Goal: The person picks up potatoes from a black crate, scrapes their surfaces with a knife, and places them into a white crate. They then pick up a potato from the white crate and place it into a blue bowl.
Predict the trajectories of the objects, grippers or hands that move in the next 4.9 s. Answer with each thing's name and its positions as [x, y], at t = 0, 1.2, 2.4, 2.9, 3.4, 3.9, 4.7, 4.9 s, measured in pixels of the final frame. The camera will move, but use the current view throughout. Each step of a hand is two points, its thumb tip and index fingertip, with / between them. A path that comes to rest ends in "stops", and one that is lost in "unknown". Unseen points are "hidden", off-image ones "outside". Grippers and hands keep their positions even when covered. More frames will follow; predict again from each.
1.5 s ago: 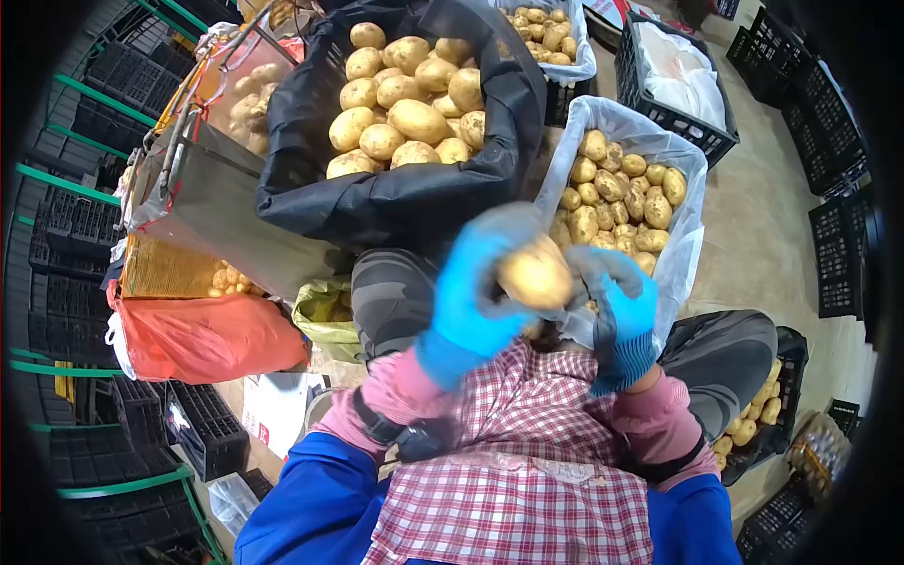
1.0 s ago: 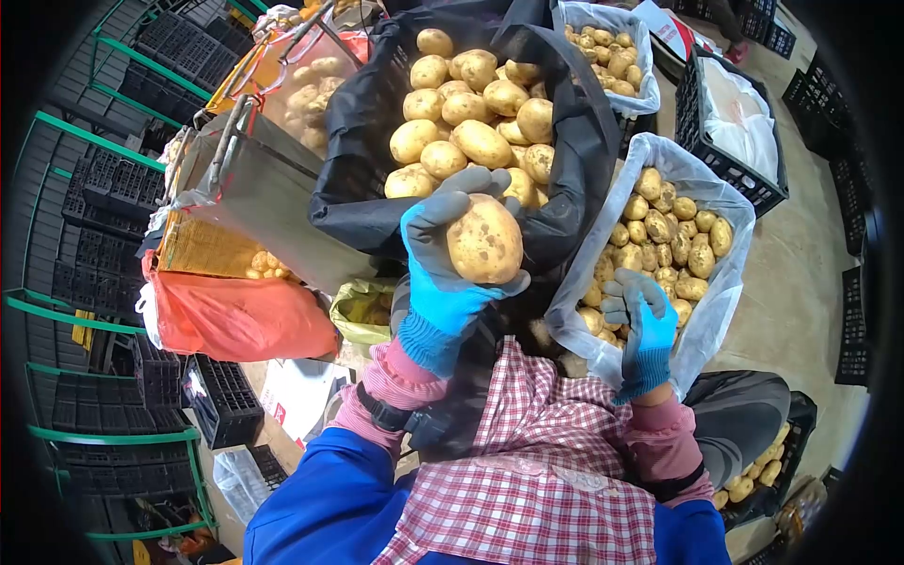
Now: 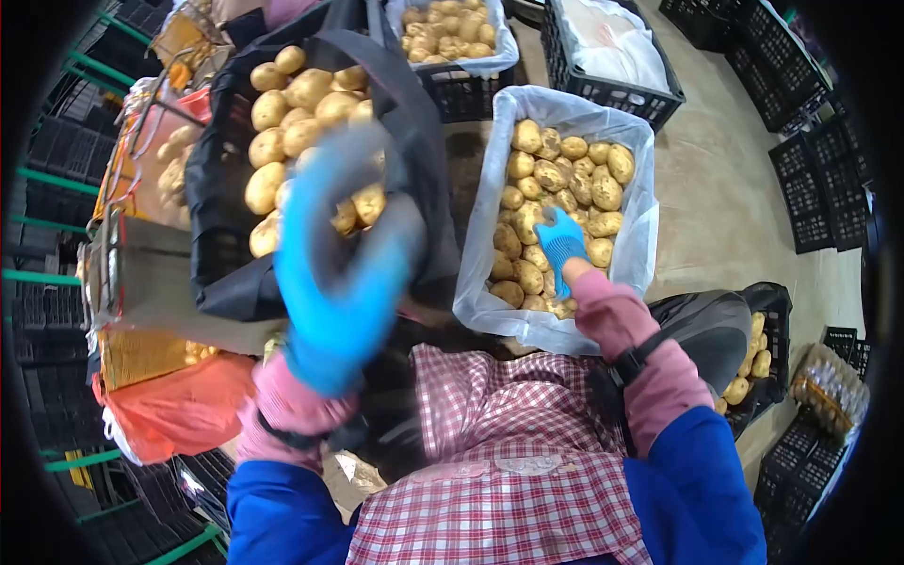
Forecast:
large oval yellow potato: [533, 222] [535, 340] [526, 353] [524, 357] [512, 364] [496, 379] hidden hidden
left hand: [404, 216]/[364, 144] [547, 369]/[518, 290] [502, 344]/[525, 335] [494, 340]/[521, 333] [494, 337]/[530, 350] [512, 421]/[506, 352] [455, 346]/[464, 290] [511, 361]/[529, 312]
right hand: [536, 224]/[544, 209] [589, 342]/[554, 300] [555, 329]/[548, 313] [534, 354]/[546, 327] [527, 368]/[540, 337] [528, 384]/[532, 341] [546, 198]/[553, 182] [517, 168]/[519, 145]

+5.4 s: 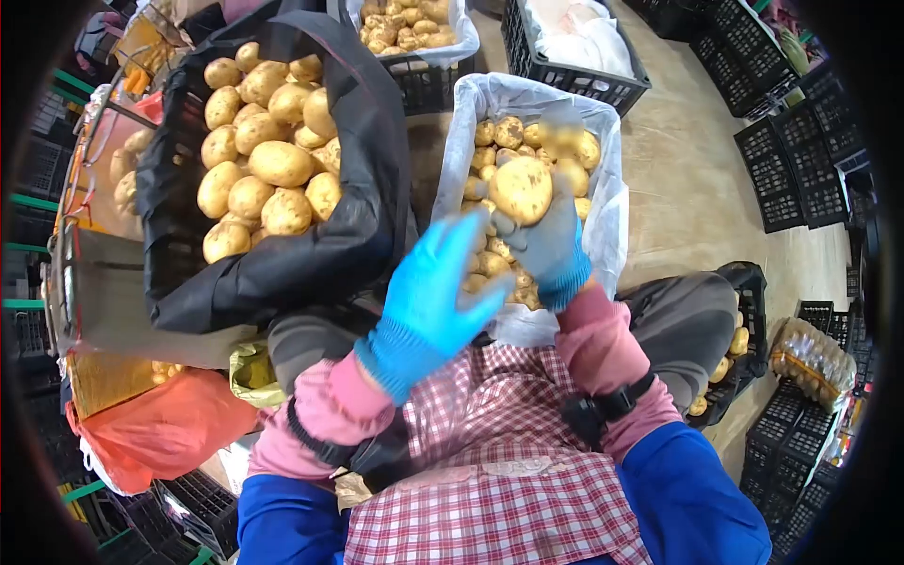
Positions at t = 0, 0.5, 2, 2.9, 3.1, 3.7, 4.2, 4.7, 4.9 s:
round speckled yellow potato: [521, 189] [521, 324] [497, 329] [504, 377] [506, 369] [422, 369] hidden hidden hidden
left hand: [499, 282]/[486, 214] [534, 365]/[502, 288] [528, 374]/[482, 277] [506, 386]/[483, 302] [513, 396]/[459, 300] [463, 401]/[367, 333] [258, 30]/[261, 30] [512, 319]/[524, 282] [519, 318]/[525, 275]
right hand: [550, 175]/[507, 167] [532, 332]/[536, 286] [539, 357]/[532, 285] [557, 355]/[490, 324] [551, 407]/[520, 308] [507, 327]/[482, 297] [396, 15]/[395, 14] [534, 150]/[539, 132] [496, 139]/[513, 119]

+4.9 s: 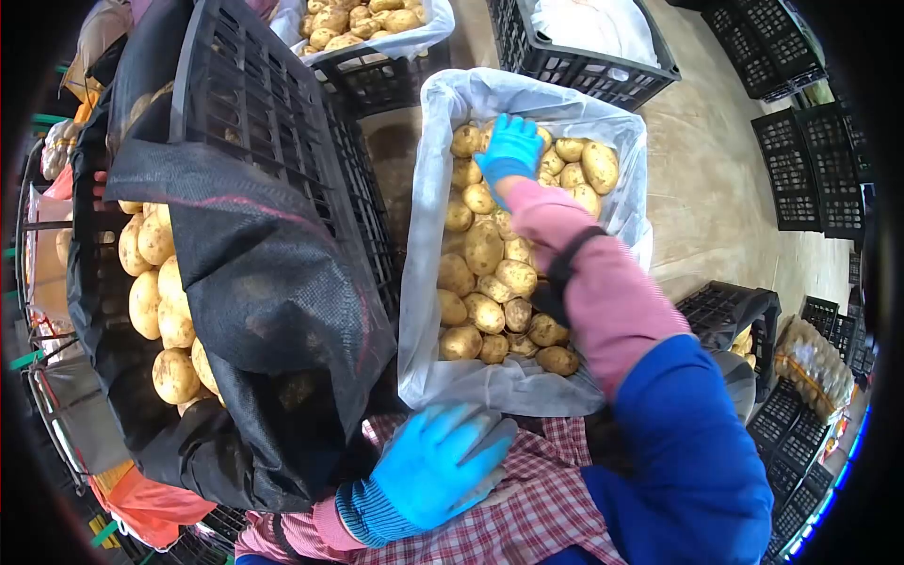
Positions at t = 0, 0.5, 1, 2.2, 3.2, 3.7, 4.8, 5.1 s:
oval potato with dark dirt patches: [500, 166] [494, 332] [488, 527] [461, 550] [425, 478] [470, 479] [379, 503] [369, 498]
left hand: [500, 482]/[512, 434] [487, 441]/[429, 356] [505, 552]/[463, 491] outside/[468, 518] [412, 484]/[455, 454] [455, 477]/[487, 462] [339, 508]/[372, 487] [332, 503]/[357, 477]
right hand: [482, 151]/[503, 124] [549, 360]/[489, 288] outside/[503, 498] [493, 544]/[491, 521] [657, 496]/[653, 488] [569, 449]/[575, 447] [426, 508]/[391, 492] [416, 511]/[382, 499]

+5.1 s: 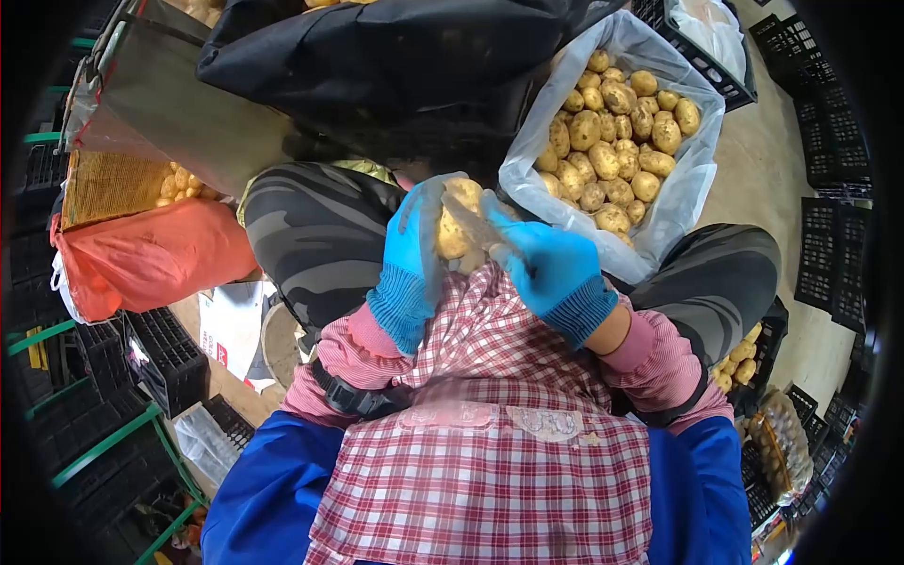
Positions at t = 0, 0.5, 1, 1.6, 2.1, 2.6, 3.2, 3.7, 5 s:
oval potato with dark dirt patches: [456, 218] [453, 223] [453, 220] [454, 219] [449, 216] [446, 218] [447, 220] [444, 217] [483, 223]
wooden-handled knife: [483, 233] [490, 233] [496, 233] [486, 248] [500, 238] [497, 249] [507, 246] [504, 232] [544, 215]
left hand: [427, 184]/[461, 182] [415, 188]/[463, 201] [406, 188]/[462, 196] [422, 193]/[457, 197] [407, 190]/[452, 198] [441, 213]/[438, 187] [429, 206]/[444, 195] [405, 190]/[453, 195] [510, 256]/[474, 183]
right hand: [506, 252]/[486, 206] [506, 257]/[493, 199] [505, 261]/[495, 208] [514, 264]/[501, 214] [527, 261]/[504, 216] [532, 261]/[505, 219] [526, 265]/[505, 224] [519, 255]/[504, 214] [533, 238]/[510, 198]

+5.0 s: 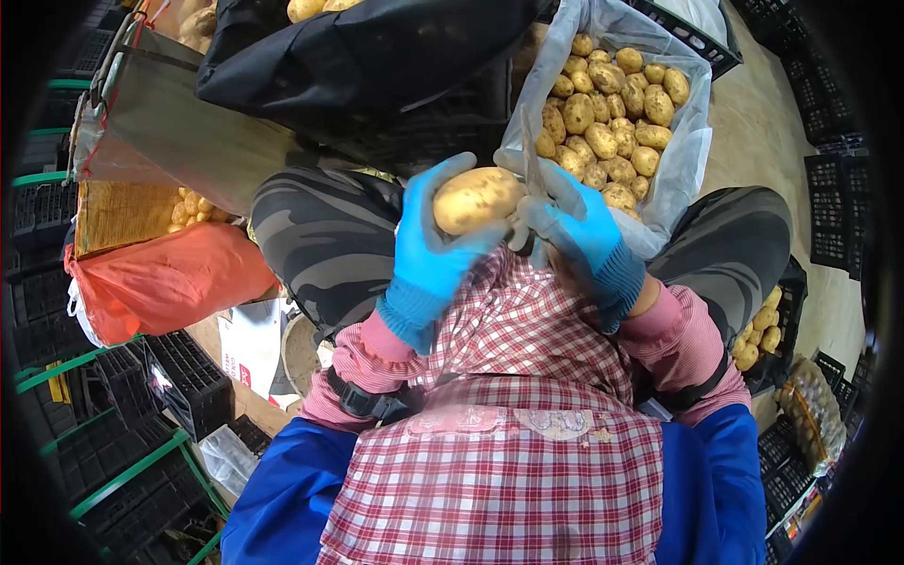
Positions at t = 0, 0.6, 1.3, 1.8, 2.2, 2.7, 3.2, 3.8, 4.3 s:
oval potato with dark dirt patches: [477, 201] [459, 197] [459, 188] [460, 200] [460, 200] [463, 200] [498, 209] [799, 234] hidden
wooden-handled knife: [535, 184] [503, 195] [519, 175] [489, 221] [490, 224] [499, 213] [558, 253] [773, 322] [786, 362]
left hand: [508, 229]/[465, 164] [486, 216]/[445, 164] [459, 204]/[443, 156] [496, 232]/[425, 147] [490, 232]/[425, 148] [506, 238]/[427, 146] [526, 262]/[485, 169] [761, 185]/[738, 118] [616, 146]/[617, 138]
right hand: [526, 204]/[502, 174] [516, 220]/[515, 170] [546, 212]/[534, 157] [514, 244]/[501, 201] [508, 241]/[501, 191] [517, 232]/[511, 175] [540, 230]/[522, 168] [804, 275]/[788, 239] [773, 351]/[780, 362]

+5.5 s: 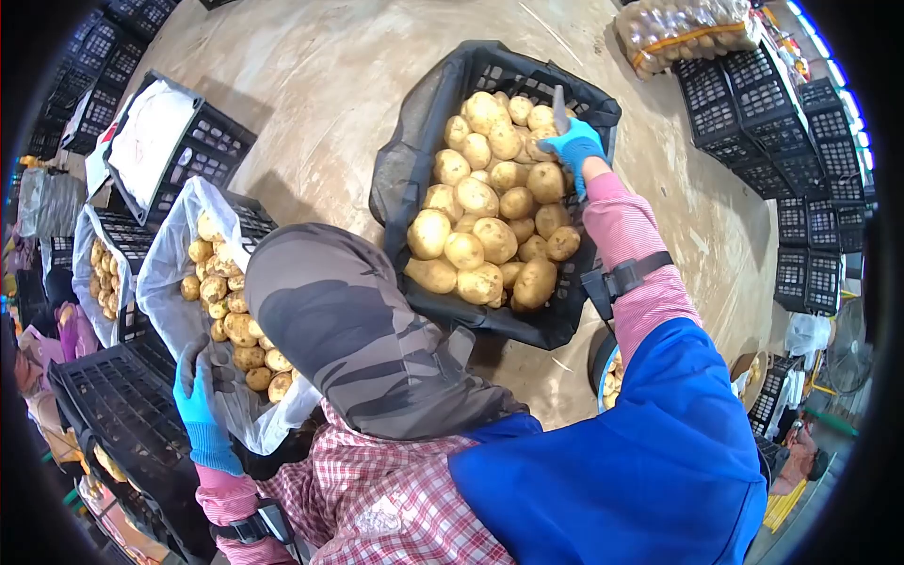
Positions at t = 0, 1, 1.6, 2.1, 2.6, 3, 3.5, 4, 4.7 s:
wooden-handled knife: [561, 116] [547, 93] [573, 112] [601, 134] [165, 380] [236, 454] [202, 287] [180, 298] [226, 491]
black crate of potatoes with mesh liner: [497, 195] [488, 200] [488, 203] [532, 152] [518, 152] [505, 151] [485, 151] stops
medium oval yellow potato: hidden hidden hidden hidden hidden hidden [234, 361] [258, 311] [218, 511]
left hand: [200, 354]/[201, 336] [224, 405]/[226, 391] [224, 405]/[225, 394] [242, 355]/[228, 341] [185, 390]/[195, 367] unknown
right hand: [538, 143]/[555, 123] [549, 101]/[559, 80] [575, 124]/[578, 107] [597, 160]/[606, 151] [162, 385]/[161, 344] [197, 450]/[189, 429] [150, 249]/[163, 262] [144, 270]/[160, 276] [243, 497]/[216, 483]

